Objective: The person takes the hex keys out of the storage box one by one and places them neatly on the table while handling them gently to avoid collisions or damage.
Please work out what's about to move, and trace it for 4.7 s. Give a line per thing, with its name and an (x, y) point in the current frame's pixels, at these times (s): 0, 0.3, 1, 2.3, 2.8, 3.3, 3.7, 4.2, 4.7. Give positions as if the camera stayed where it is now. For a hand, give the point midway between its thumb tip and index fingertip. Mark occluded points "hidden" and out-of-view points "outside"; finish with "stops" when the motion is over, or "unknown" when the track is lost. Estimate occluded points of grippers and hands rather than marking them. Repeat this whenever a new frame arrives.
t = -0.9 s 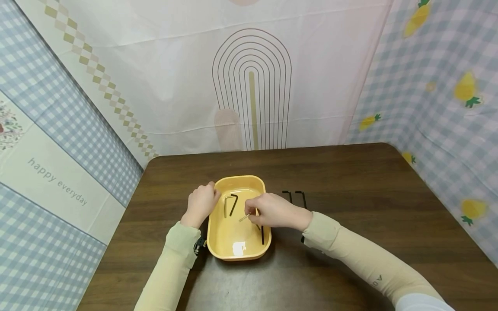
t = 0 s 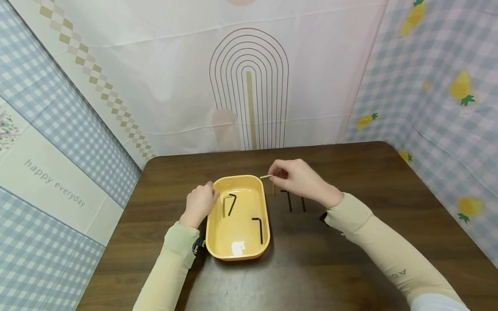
silver hex key: (273, 181) (294, 175) (320, 180) (317, 195) stops
right hand: (273, 178) (294, 172) (320, 180) (314, 188) (314, 189) (313, 189) (313, 187) (306, 175) (269, 175)

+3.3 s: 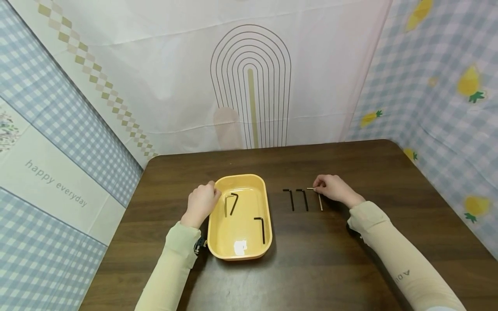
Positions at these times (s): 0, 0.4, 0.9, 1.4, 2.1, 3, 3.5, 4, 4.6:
right hand: (316, 189) (316, 187) (309, 174) (271, 174) (253, 202) (260, 218) (258, 221) (254, 220) (253, 220)

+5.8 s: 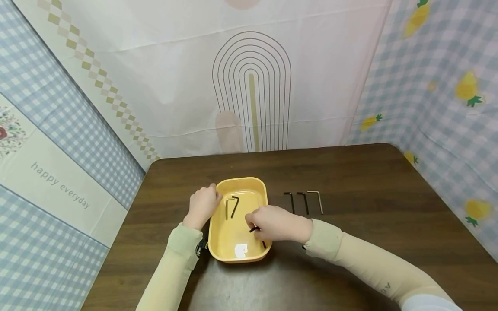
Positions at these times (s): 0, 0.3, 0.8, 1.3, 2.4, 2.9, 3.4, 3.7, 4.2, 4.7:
black hex key: (260, 235) (260, 235) (255, 225) (255, 209) (327, 179) (345, 174) (344, 180) (342, 188) (341, 194) (339, 195)
right hand: (258, 230) (258, 231) (256, 222) (256, 206) (328, 174) (347, 169) (343, 175) (341, 183) (339, 189) (336, 189)

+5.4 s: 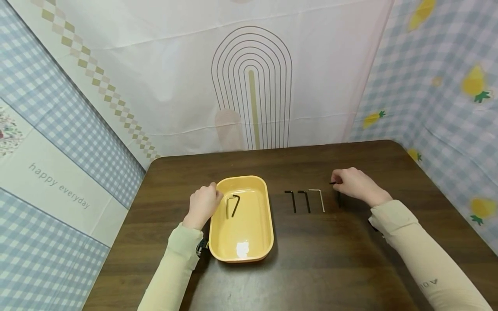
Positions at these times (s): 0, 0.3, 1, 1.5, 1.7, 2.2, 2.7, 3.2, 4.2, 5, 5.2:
right hand: (335, 185) (333, 186) (333, 190) (333, 191) (334, 191) (335, 192) (334, 192) (335, 183) (282, 158) (240, 173) (241, 180)

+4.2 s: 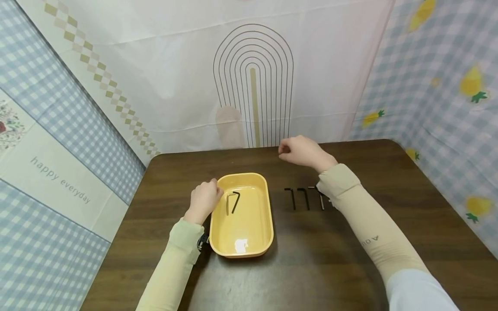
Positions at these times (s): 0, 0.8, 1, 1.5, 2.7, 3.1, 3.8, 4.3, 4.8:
right hand: (282, 156) (240, 170) (241, 177) (236, 184) (231, 195) (234, 200) stops

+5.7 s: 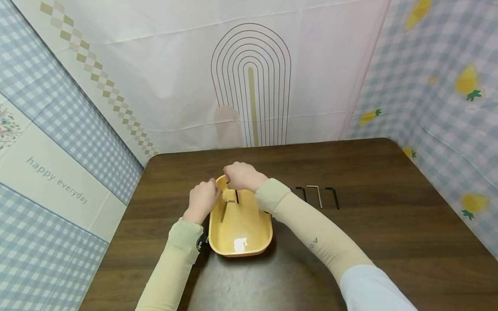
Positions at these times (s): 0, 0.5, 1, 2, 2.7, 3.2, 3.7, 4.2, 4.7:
black hex key: (236, 193) (238, 179) (271, 161) (386, 155) (365, 176) (355, 188) (352, 189) stops
right hand: (233, 182) (237, 169) (270, 152) (386, 145) (362, 169) (351, 180) (346, 180) (345, 182) (347, 185)

